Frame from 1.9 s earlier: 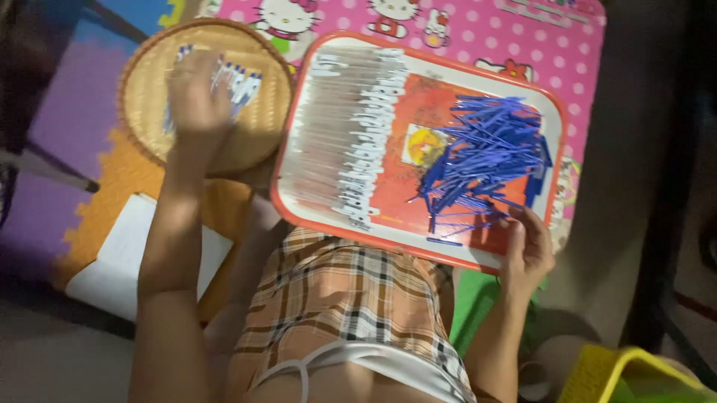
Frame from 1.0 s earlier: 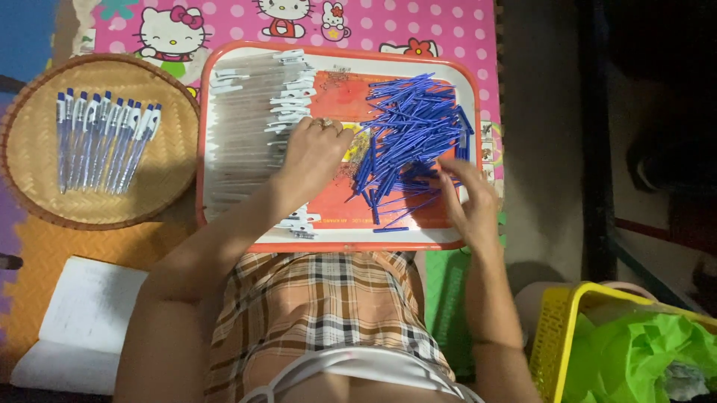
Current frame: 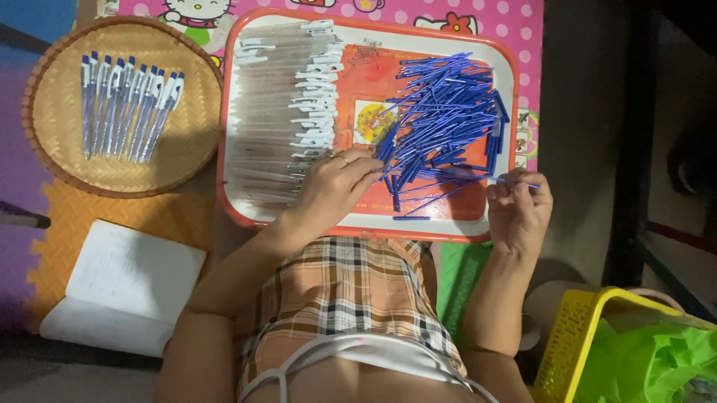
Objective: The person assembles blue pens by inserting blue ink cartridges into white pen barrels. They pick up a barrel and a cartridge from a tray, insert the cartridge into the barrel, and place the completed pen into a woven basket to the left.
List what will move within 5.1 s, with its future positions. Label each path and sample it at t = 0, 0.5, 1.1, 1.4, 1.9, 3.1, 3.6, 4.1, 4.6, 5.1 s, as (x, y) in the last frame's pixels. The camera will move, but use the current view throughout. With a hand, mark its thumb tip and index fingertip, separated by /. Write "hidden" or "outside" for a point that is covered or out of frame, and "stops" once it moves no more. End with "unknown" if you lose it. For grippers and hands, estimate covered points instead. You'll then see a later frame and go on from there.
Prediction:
thin blue ink cartridge: (518, 184) (418, 204) (427, 211) (465, 184) (550, 244) (552, 238) (549, 237) (519, 226) (507, 224) (502, 224)
left hand: (379, 173)/(382, 167) (392, 207)/(396, 201) (374, 207)/(378, 173) (330, 183)/(333, 154) (373, 211)/(363, 192) (373, 191)/(379, 192) (341, 174)/(312, 170) (383, 205)/(375, 194) (368, 198)/(373, 192) (364, 196)/(371, 198)
right hand: (519, 186)/(519, 179) (400, 206)/(414, 179) (410, 209)/(411, 206) (440, 190)/(438, 176) (612, 241)/(571, 227) (600, 238)/(565, 228) (596, 239)/(565, 227) (519, 228)/(525, 224) (512, 226)/(515, 220) (510, 227)/(512, 220)

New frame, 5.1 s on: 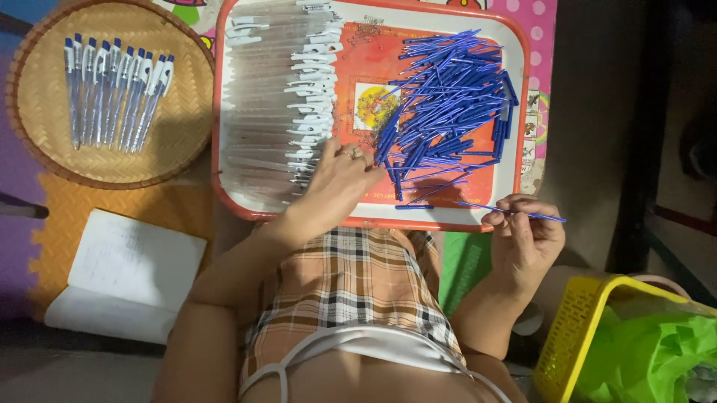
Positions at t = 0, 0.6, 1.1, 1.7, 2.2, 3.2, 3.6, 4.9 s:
clear pen barrel with white clip: hidden hidden hidden hidden hidden (286, 200) (322, 213) (347, 207)
thin blue ink cartridge: (512, 212) (484, 213) (461, 215) (442, 221) (408, 207) (424, 213) (415, 216) hidden
left hand: (367, 183)/(375, 184) (382, 198)/(387, 188) (388, 213)/(393, 207) (395, 227)/(403, 226) (392, 226)/(401, 210) (319, 205)/(325, 198) (326, 215)/(334, 209) (349, 217)/(350, 208)
right hand: (520, 214)/(522, 207) (504, 216)/(495, 208) (485, 217)/(478, 211) (458, 218)/(450, 214) (426, 202)/(417, 196) (439, 215)/(424, 212) (425, 217)/(411, 216) (492, 149)/(489, 147)

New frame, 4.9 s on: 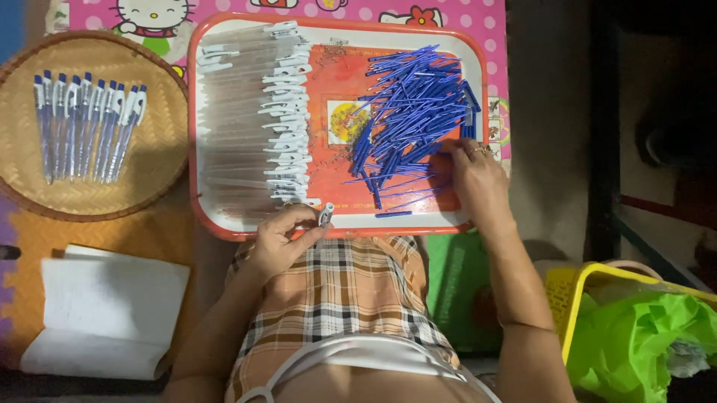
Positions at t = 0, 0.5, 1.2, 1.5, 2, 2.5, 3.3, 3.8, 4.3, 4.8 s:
clear pen barrel with white clip: (323, 219) (359, 214) (355, 244) (354, 244) (360, 246) (364, 244) (367, 239) (373, 225) stops
dark blue pen plunger: hidden (393, 215) (427, 219) (425, 219) (418, 216) (401, 212) (400, 201) (407, 197) (409, 211) (413, 204)
left hand: (325, 229)/(327, 220) (363, 222)/(371, 209) (364, 250)/(362, 235) (364, 245)/(366, 231) (362, 252)/(367, 236) (370, 254)/(374, 242) (363, 261)/(374, 226) (365, 238)/(373, 212) (365, 229)/(367, 216) (361, 235)/(363, 223)
right hand: (456, 154)/(453, 153) (400, 221)/(401, 213) (452, 220)/(443, 213) (444, 217)/(438, 211) (431, 217)/(424, 210) (391, 215)/(382, 217) (414, 219)/(411, 188) (361, 225)/(361, 198) (418, 199)/(379, 234) (375, 218)/(377, 201)

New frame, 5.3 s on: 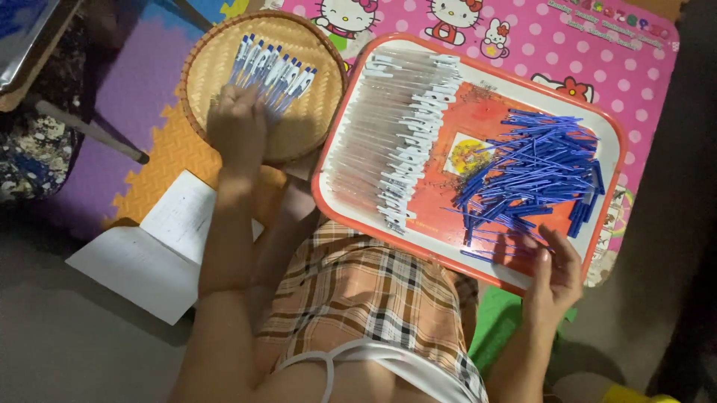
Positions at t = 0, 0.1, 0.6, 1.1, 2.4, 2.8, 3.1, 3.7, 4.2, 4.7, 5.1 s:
clear pen barrel with white clip: (251, 92) (257, 88) (268, 96) stops
thin blue ink cartridge: hidden hidden hidden hidden (626, 205) (489, 252) (479, 251) (531, 262) (519, 271) (480, 274) (529, 269)
left hand: (258, 100)/(260, 84) (266, 104)/(257, 81) (338, 114)/(342, 102) (448, 166)/(447, 167) (463, 196)/(472, 187) (468, 216)/(479, 199) (468, 233)/(485, 210) (451, 225)/(458, 198) (455, 248)/(461, 228) (481, 300)/(504, 262) (393, 85)/(434, 69)
right hand: (545, 254)/(554, 234) (541, 253)/(551, 235) (562, 259)/(555, 245) (554, 257)/(547, 243) (634, 200)/(637, 208) (481, 235)/(488, 216) (476, 232)/(475, 225) (574, 272)/(572, 263) (569, 295)/(560, 283) (498, 256)/(487, 256) (545, 261)/(538, 253)

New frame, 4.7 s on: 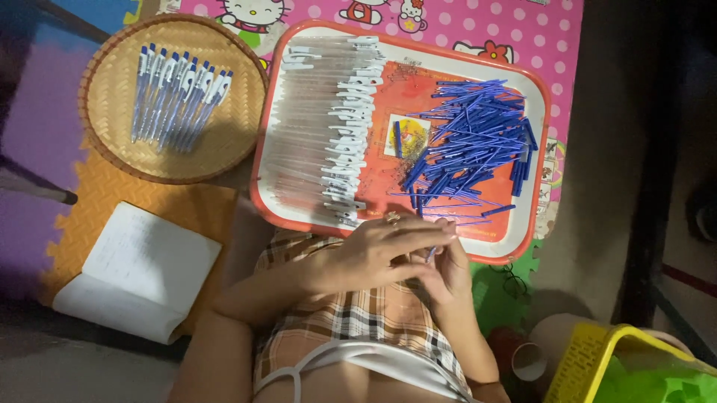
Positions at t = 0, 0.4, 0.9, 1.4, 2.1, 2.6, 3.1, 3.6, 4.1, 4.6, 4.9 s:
thin blue ink cartridge: (435, 249) (483, 233) (473, 226) (466, 211) (478, 221) (416, 235) hidden hidden hidden hidden hidden
clear pen barrel with white clip: hidden hidden (323, 37) (371, 154) (389, 224) (392, 244) (375, 223) (377, 218) (428, 212) (421, 218) (421, 223)
dark blue pen plunger: (497, 210) (497, 210) (497, 210) (497, 210) (497, 210) (497, 210) (497, 210) (501, 209) (453, 234) (466, 236) (469, 237)
left hand: (437, 275)/(448, 234) (316, 71)/(355, 48) (307, 56)/(340, 46) (361, 160)/(357, 145) (383, 228)/(390, 227) (379, 258)/(395, 242) (370, 238)/(384, 228) (370, 235)/(386, 225) (427, 228)/(441, 210) (421, 235)/(434, 214) (421, 240)/(432, 224)
right hand: (452, 226)/(441, 228) (496, 221)/(489, 216) (486, 216)/(481, 212) (499, 218)/(496, 204) (504, 224)/(498, 218) (406, 238)/(414, 216) (474, 208)/(474, 194) (512, 214)/(518, 207) (466, 239)/(469, 232) (483, 239)/(479, 230) (487, 242)/(485, 229)

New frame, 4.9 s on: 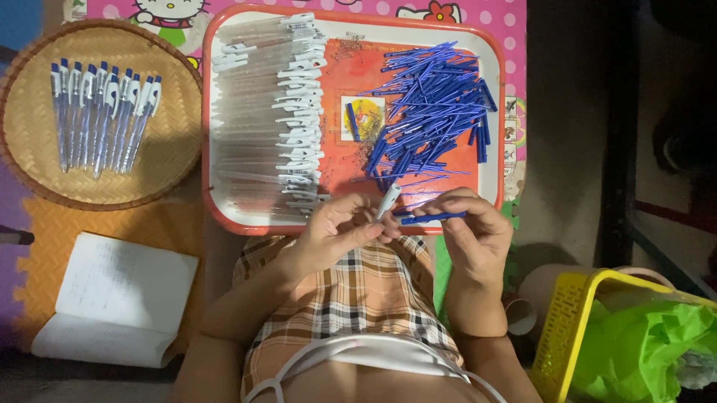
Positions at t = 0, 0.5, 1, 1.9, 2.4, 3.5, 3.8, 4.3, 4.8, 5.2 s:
clear pen barrel with white clip: (381, 212) (389, 235) (394, 240) (400, 252) (402, 245) stops
dark blue pen plunger: (434, 217) (460, 210) (459, 215) (460, 210) (461, 213) (448, 202) (447, 200) (447, 200) stops
left hand: (383, 229)/(393, 211) (389, 245)/(400, 226) (389, 252)/(405, 232) (393, 263)/(411, 249) (396, 256)/(416, 233) (400, 258)/(418, 236) (400, 259)/(418, 233) (400, 258)/(419, 238) stops
right hand: (450, 221)/(445, 208) (481, 216)/(472, 197) (472, 219)/(458, 201) (465, 212)/(453, 197) (463, 219)/(450, 206) (451, 205)/(443, 192) (450, 201)/(447, 191) (451, 203)/(442, 195) (444, 201)/(434, 194) (445, 198)/(434, 193)

